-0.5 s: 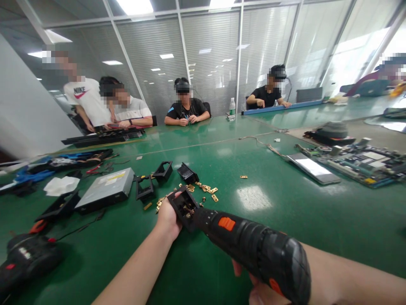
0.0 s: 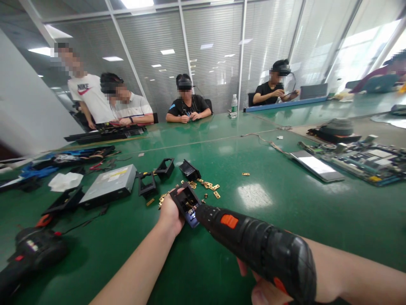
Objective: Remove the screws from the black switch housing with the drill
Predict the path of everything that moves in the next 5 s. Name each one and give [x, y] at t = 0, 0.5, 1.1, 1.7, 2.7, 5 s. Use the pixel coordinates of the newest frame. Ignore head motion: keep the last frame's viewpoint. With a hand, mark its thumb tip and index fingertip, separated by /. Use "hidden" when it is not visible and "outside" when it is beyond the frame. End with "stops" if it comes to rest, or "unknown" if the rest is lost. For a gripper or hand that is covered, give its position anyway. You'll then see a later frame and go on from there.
black and orange cordless drill: [258, 245] [258, 245] [257, 246] [256, 250] [256, 252] [256, 256]

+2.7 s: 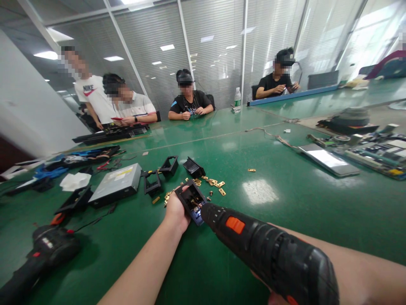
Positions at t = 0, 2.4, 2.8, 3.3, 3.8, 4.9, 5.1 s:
right hand: outside/[265, 294] outside/[261, 292] outside/[243, 275] outside/[258, 297] outside/[249, 288] outside/[248, 277] outside/[246, 275]

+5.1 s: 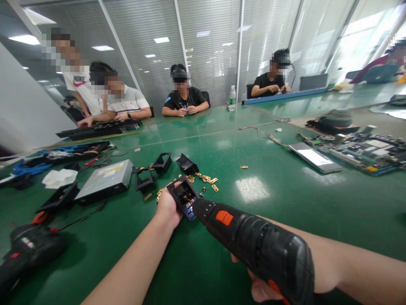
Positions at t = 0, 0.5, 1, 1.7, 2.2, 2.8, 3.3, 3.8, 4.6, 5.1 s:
black and orange cordless drill: [254, 243] [254, 244] [253, 246] [252, 250] [252, 246] [252, 247] [253, 245] [253, 243] [252, 245] [243, 247]
right hand: outside/[233, 266] outside/[230, 264] outside/[245, 277] outside/[254, 281] [257, 304]/[265, 282] outside/[264, 283] outside/[259, 284] outside/[244, 276] outside/[244, 280] outside/[264, 280]

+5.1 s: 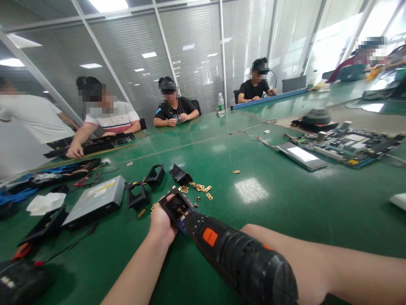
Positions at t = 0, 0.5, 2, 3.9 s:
right hand: outside/[261, 293] outside/[267, 289] outside/[235, 297] outside/[235, 297]

